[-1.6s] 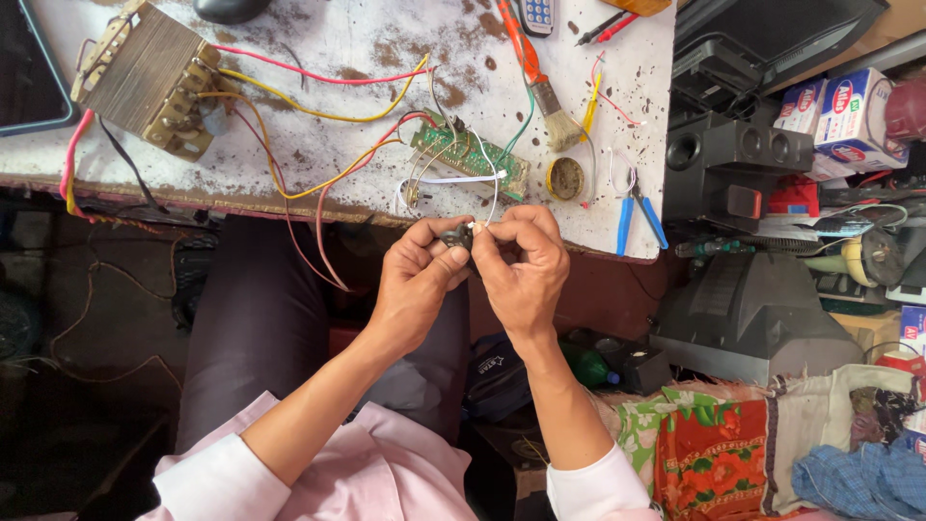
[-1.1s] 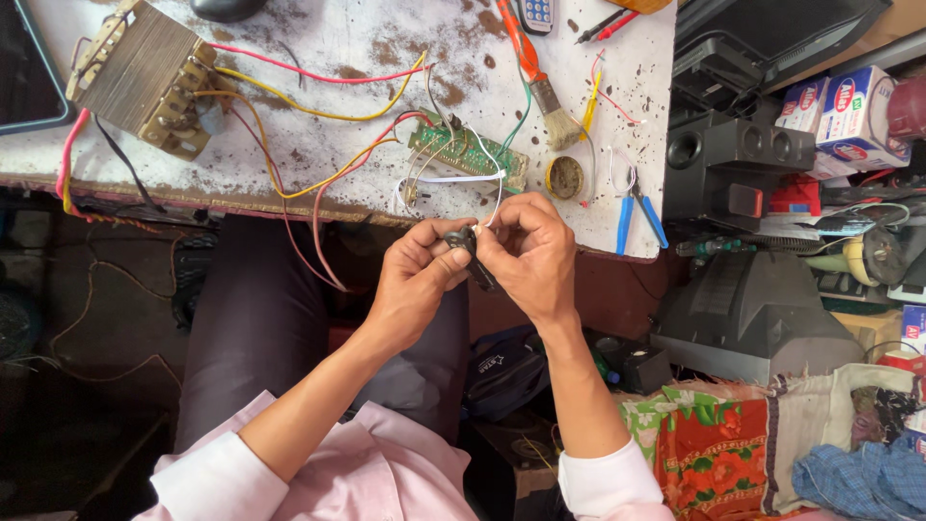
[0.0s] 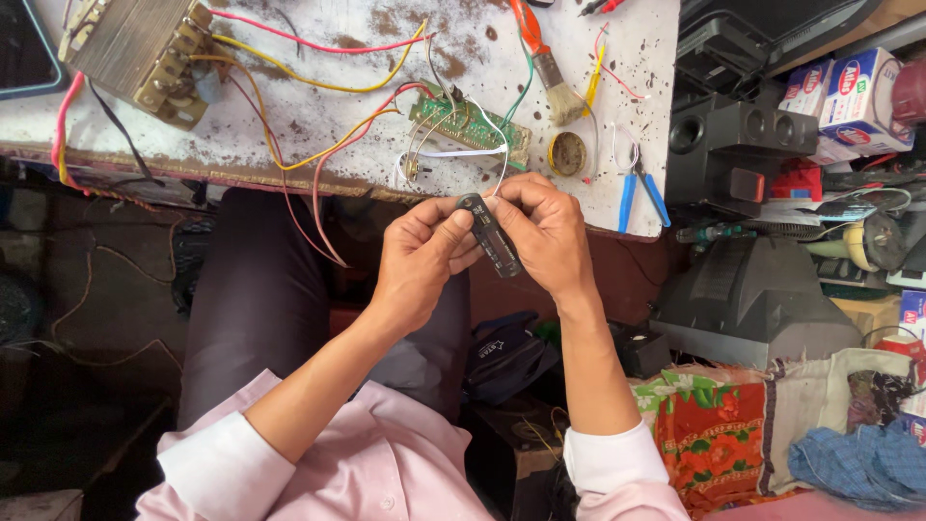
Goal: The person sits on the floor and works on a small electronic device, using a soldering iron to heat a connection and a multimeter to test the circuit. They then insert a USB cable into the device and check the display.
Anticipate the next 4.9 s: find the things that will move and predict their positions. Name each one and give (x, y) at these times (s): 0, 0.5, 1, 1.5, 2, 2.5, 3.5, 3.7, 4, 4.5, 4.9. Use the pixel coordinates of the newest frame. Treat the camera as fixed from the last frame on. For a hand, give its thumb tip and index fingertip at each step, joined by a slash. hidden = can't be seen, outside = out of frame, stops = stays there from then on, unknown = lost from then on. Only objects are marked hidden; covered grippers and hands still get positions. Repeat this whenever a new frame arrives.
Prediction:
small black USB module with circuit board: (489, 236) (477, 236) (472, 225) (463, 216) (462, 214) (476, 232) (476, 242) (478, 242) (478, 237) (478, 235) (471, 238)
white wire with small connector: (503, 142) (513, 141) (514, 141) (516, 145) (518, 141) (530, 138) (516, 136) (506, 144) (501, 145) (492, 141) (513, 135)
right hand: (493, 201)/(491, 205) (492, 200)/(486, 202) (480, 199)/(486, 201) (483, 199)/(491, 203) (495, 192)/(500, 194) (510, 189)/(504, 187) (516, 193)/(512, 184) (507, 200)/(504, 187) (497, 204)/(497, 184) (494, 202)/(495, 187) (517, 195)/(527, 172)

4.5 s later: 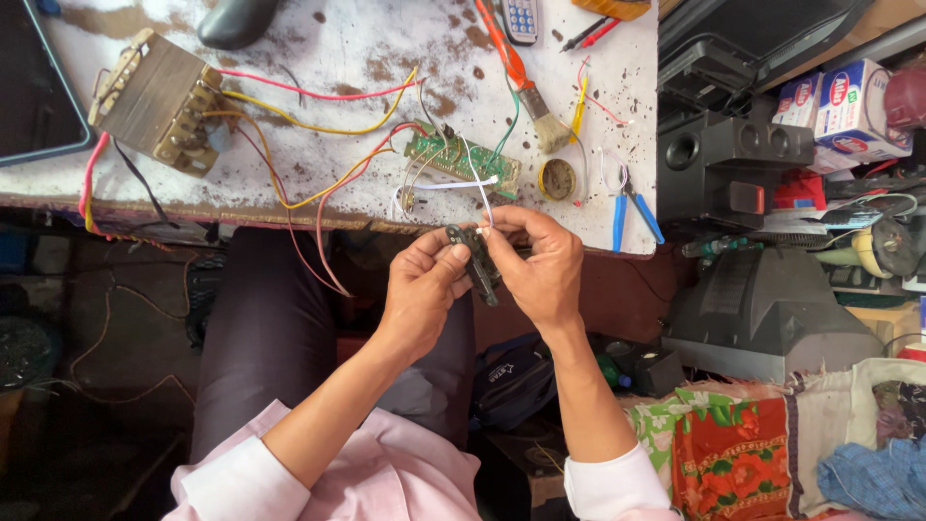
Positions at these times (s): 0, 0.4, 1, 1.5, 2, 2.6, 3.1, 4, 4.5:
small black USB module with circuit board: (476, 260) (469, 263) (451, 285) (449, 297) (449, 306) (448, 306) (441, 315) (434, 314) (432, 318)
white wire with small connector: (476, 177) (495, 169) (475, 198) stops
small yellow screwdriver: (579, 106) (579, 106) (579, 106) (632, 77) (511, 315) (496, 317) (484, 320) (480, 318) (473, 324)
left hand: (465, 245)/(476, 229) (459, 248)/(468, 227) (436, 267)/(457, 254) (438, 269)/(461, 264) (450, 278)/(473, 262) (459, 291)/(477, 265) (458, 298)/(473, 285) (449, 293)/(463, 287) (447, 292)/(460, 292)
right hand: (490, 229)/(490, 215) (511, 221)/(520, 198) (592, 159)/(583, 167) (618, 94)/(627, 99) (500, 304)/(496, 288) (490, 310)/(482, 301) (485, 318)/(475, 315) (477, 315)/(467, 312) (474, 309)/(463, 315)

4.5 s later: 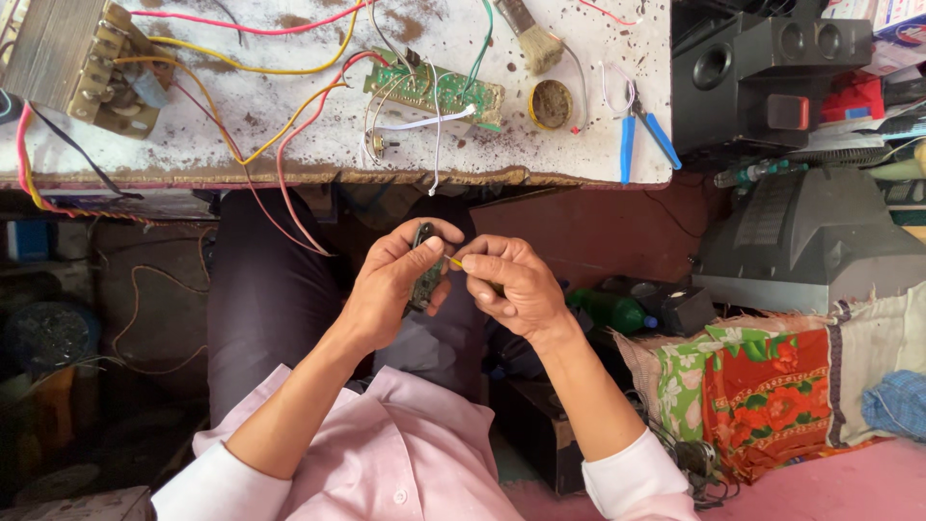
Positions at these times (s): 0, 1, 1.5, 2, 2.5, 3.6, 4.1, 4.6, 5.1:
small black USB module with circuit board: (425, 269) (429, 271) (426, 261) (440, 245) (435, 257) (445, 250) (446, 250) (451, 253) (456, 257)
small yellow screwdriver: (472, 272) (468, 272) (495, 242) (492, 252) (506, 254) (504, 259) (498, 271) (506, 276) (523, 266)
left hand: (438, 240)/(454, 239) (443, 243)/(464, 243) (432, 244)/(444, 221) (454, 258)/(451, 220) (441, 255)/(445, 217) (457, 267)/(464, 220) (457, 264)/(466, 227) (461, 266)/(469, 235) (465, 278)/(473, 241)
right hand: (472, 257)/(461, 264) (474, 261)/(466, 266) (489, 249)/(482, 224) (465, 236)/(466, 229) (472, 238)/(471, 224) (472, 243)/(474, 229) (474, 248)/(474, 232) (481, 253)/(478, 233) (483, 256)/(484, 241)

